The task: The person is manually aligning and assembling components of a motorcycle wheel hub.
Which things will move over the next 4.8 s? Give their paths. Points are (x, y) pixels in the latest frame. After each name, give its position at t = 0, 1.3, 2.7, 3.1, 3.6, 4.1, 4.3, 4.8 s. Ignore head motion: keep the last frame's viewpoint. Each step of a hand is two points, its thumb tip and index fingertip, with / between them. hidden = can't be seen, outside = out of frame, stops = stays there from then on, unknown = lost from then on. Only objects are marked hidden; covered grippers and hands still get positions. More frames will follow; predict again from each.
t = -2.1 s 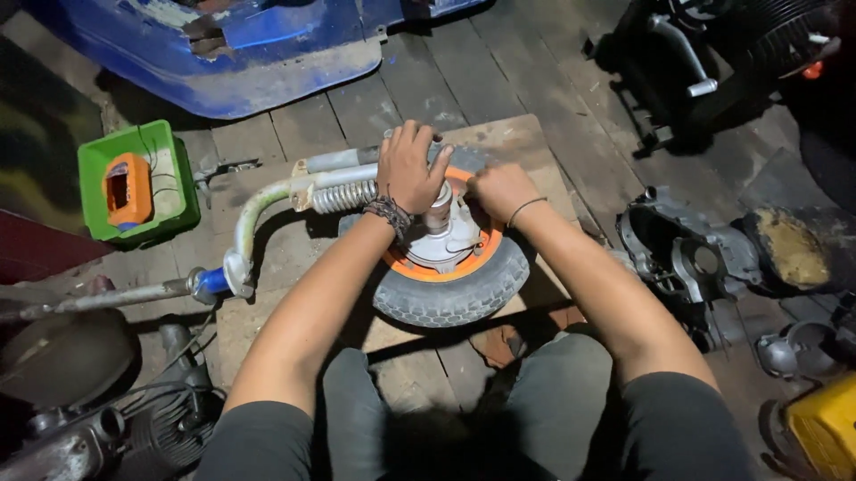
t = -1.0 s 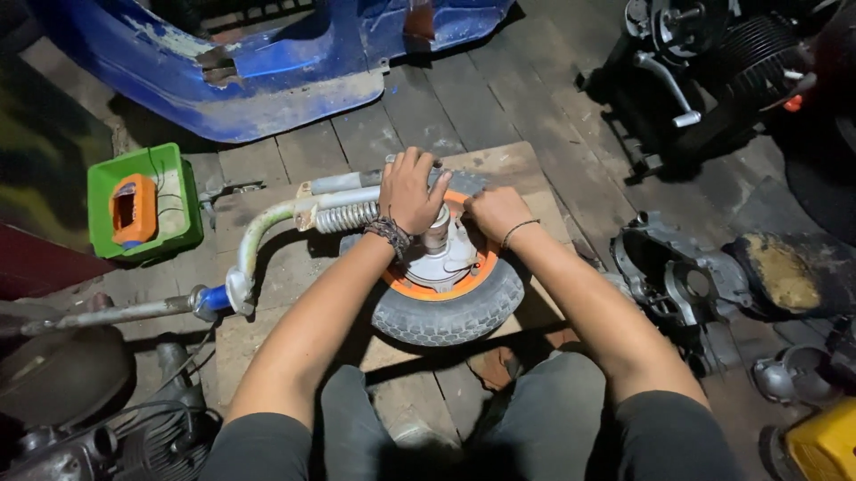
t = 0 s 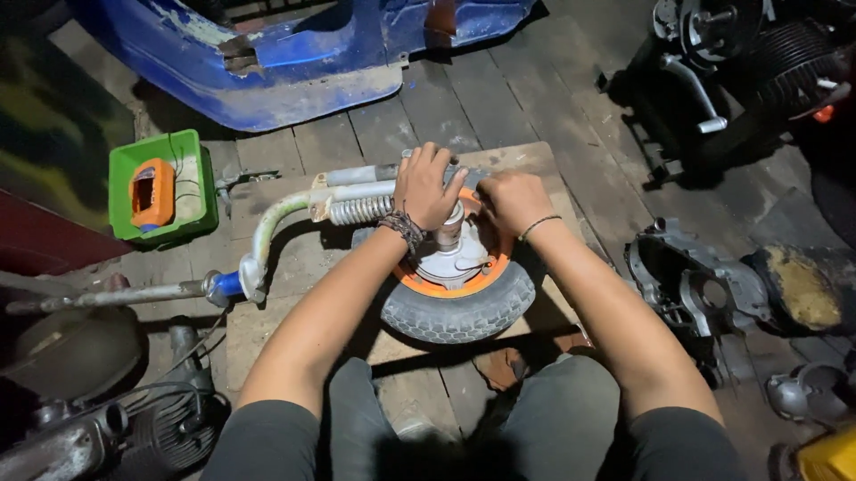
small metal wrench: (479, 198) (516, 169) hidden (471, 198) hidden hidden hidden hidden
right hand: (482, 206)/(490, 198) (519, 163)/(521, 161) (479, 209)/(475, 213) (467, 208)/(476, 204) (484, 203)/(483, 201) (483, 193)/(482, 201) (483, 191)/(491, 195) (492, 197)/(497, 188)

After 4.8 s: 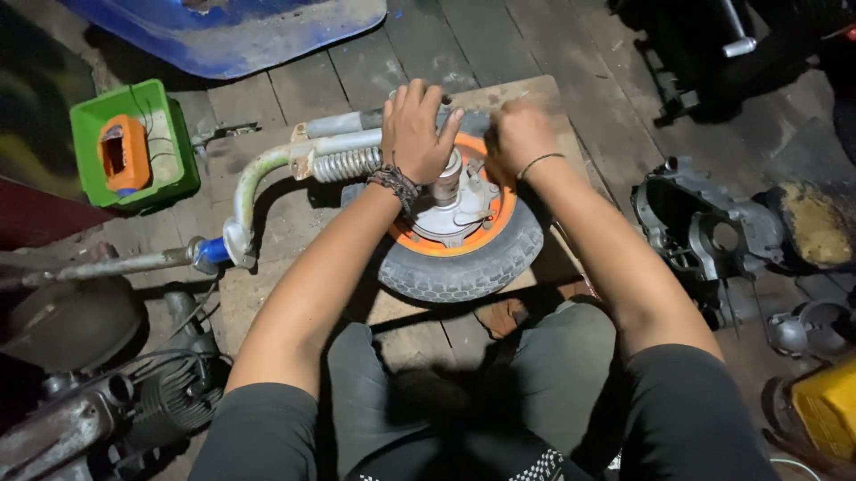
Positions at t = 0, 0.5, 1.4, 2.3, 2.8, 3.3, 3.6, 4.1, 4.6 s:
small metal wrench: hidden (474, 139) (478, 142) (478, 147) (478, 150) (473, 146) (470, 144) (465, 141) (474, 120)
right hand: (493, 139)/(499, 128) (481, 137)/(489, 140) (484, 147)/(494, 146) (493, 136)/(502, 137) (481, 150)/(494, 148) (483, 138)/(495, 151) (472, 143)/(490, 154) (469, 146)/(482, 149) (478, 123)/(493, 127)

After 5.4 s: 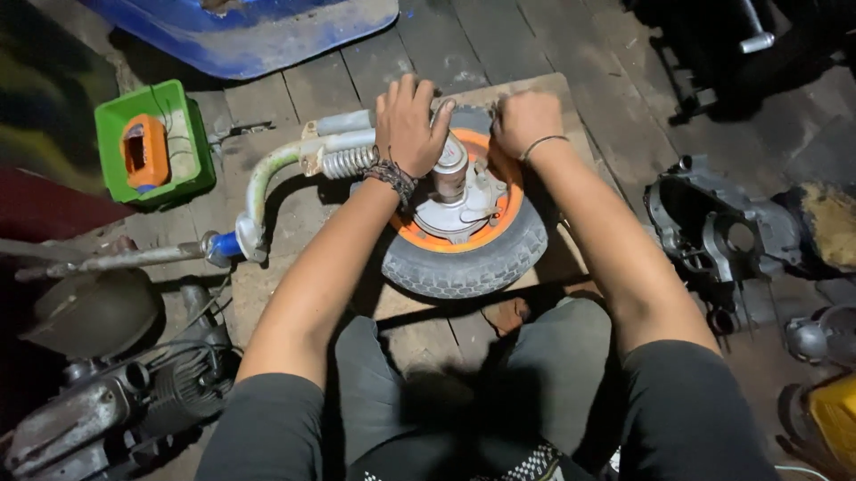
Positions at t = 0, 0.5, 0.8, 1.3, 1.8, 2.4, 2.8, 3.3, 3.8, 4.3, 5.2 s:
small metal wrench: (492, 112) (479, 111) (471, 109) (479, 113) (525, 82) (535, 122) (546, 139) (542, 134) (549, 132) (556, 133) (541, 129)
left hand: (448, 102)/(432, 102) (448, 103)/(433, 102) (449, 102)/(434, 102) (448, 101)/(432, 101) (435, 91)/(420, 80) (418, 140)/(435, 172) (446, 123)/(427, 168) (448, 132)/(443, 166) (440, 127)/(429, 162) (440, 117)/(428, 151) (437, 118)/(411, 115)
right hand: (500, 116)/(510, 121) (486, 158)/(504, 161) (484, 112)/(493, 114) (483, 115)/(497, 118) (525, 87)/(540, 98) (537, 126)/(545, 136) (551, 143)/(560, 146) (546, 137)/(552, 144) (554, 136)/(556, 149) (558, 141)/(565, 152) (538, 135)/(544, 127)

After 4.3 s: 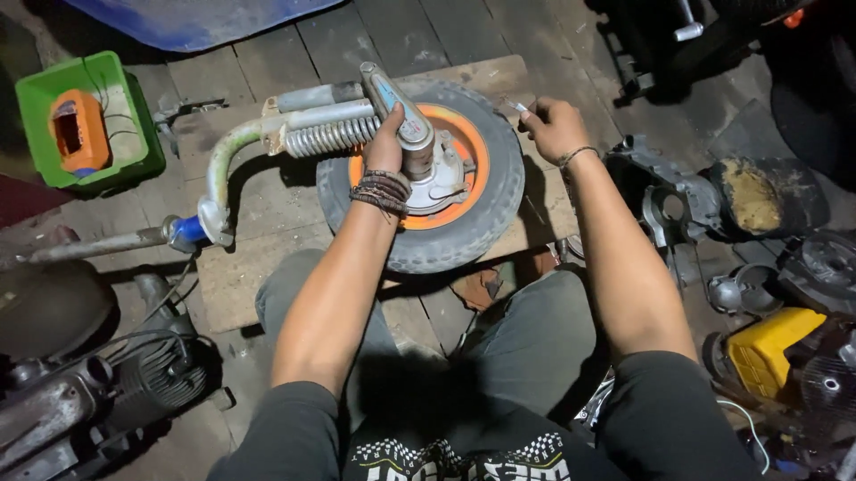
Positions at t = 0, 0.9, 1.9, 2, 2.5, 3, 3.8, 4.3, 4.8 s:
small metal wrench: (519, 108) (506, 104) hidden hidden hidden hidden (456, 141) hidden hidden
left hand: (416, 88)/(400, 123) (410, 91)/(383, 87) (451, 128)/(443, 102) (452, 130)/(444, 99) (449, 125)/(421, 113) stops
right hand: (521, 115)/(527, 127) (503, 109)/(508, 102) (462, 130)/(463, 127) (463, 147)/(465, 134) (471, 138)/(474, 140) (462, 130)/(466, 110) (463, 146)/(468, 142) (466, 122)/(473, 113) (473, 177)/(476, 139)

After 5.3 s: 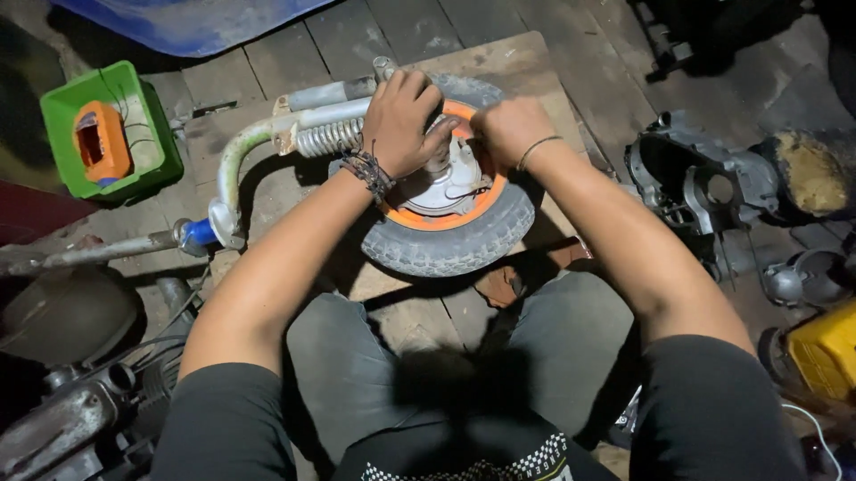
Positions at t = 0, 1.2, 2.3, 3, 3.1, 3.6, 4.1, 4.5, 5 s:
small metal wrench: hidden hidden (468, 136) (467, 132) (467, 130) (485, 117) hidden hidden hidden
right hand: (487, 165)/(489, 142) (487, 127)/(486, 134) (478, 145)/(482, 135) (485, 153)/(487, 143) (486, 135)/(486, 133) (488, 116)/(496, 108) (482, 154)/(487, 144) (479, 151)/(489, 147) (485, 145)/(484, 139)

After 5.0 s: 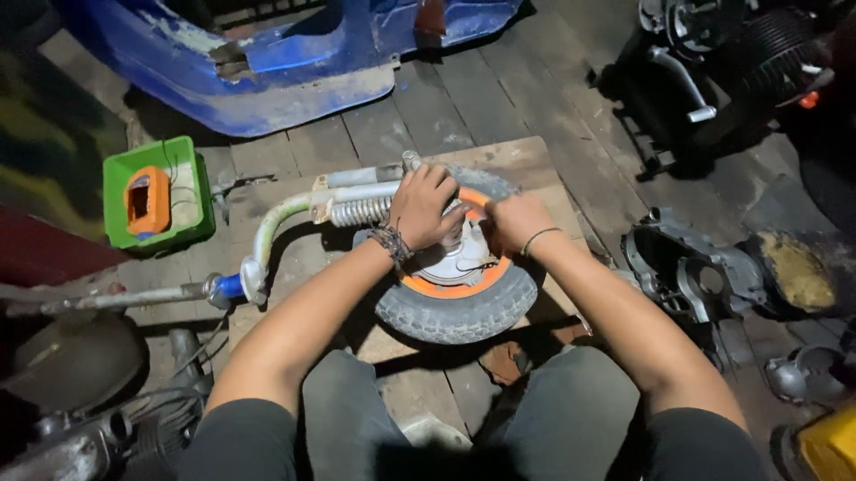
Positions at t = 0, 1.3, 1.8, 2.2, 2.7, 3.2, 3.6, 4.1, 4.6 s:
small metal wrench: hidden (503, 181) (498, 195) (494, 205) (497, 202) hidden hidden hidden hidden
left hand: (471, 208)/(450, 197) (473, 204)/(450, 193) (473, 205)/(449, 192) (473, 204)/(449, 193) (470, 205)/(450, 191) (472, 206)/(449, 193) (470, 207)/(448, 196) (472, 206)/(450, 193) (460, 186)/(443, 191)
right hand: (494, 226)/(492, 221) (509, 183)/(505, 179) (496, 224)/(492, 224) (495, 208)/(499, 203) (491, 208)/(501, 201) (495, 211)/(497, 205) (492, 208)/(496, 202) (490, 198)/(498, 191) (487, 207)/(489, 212)

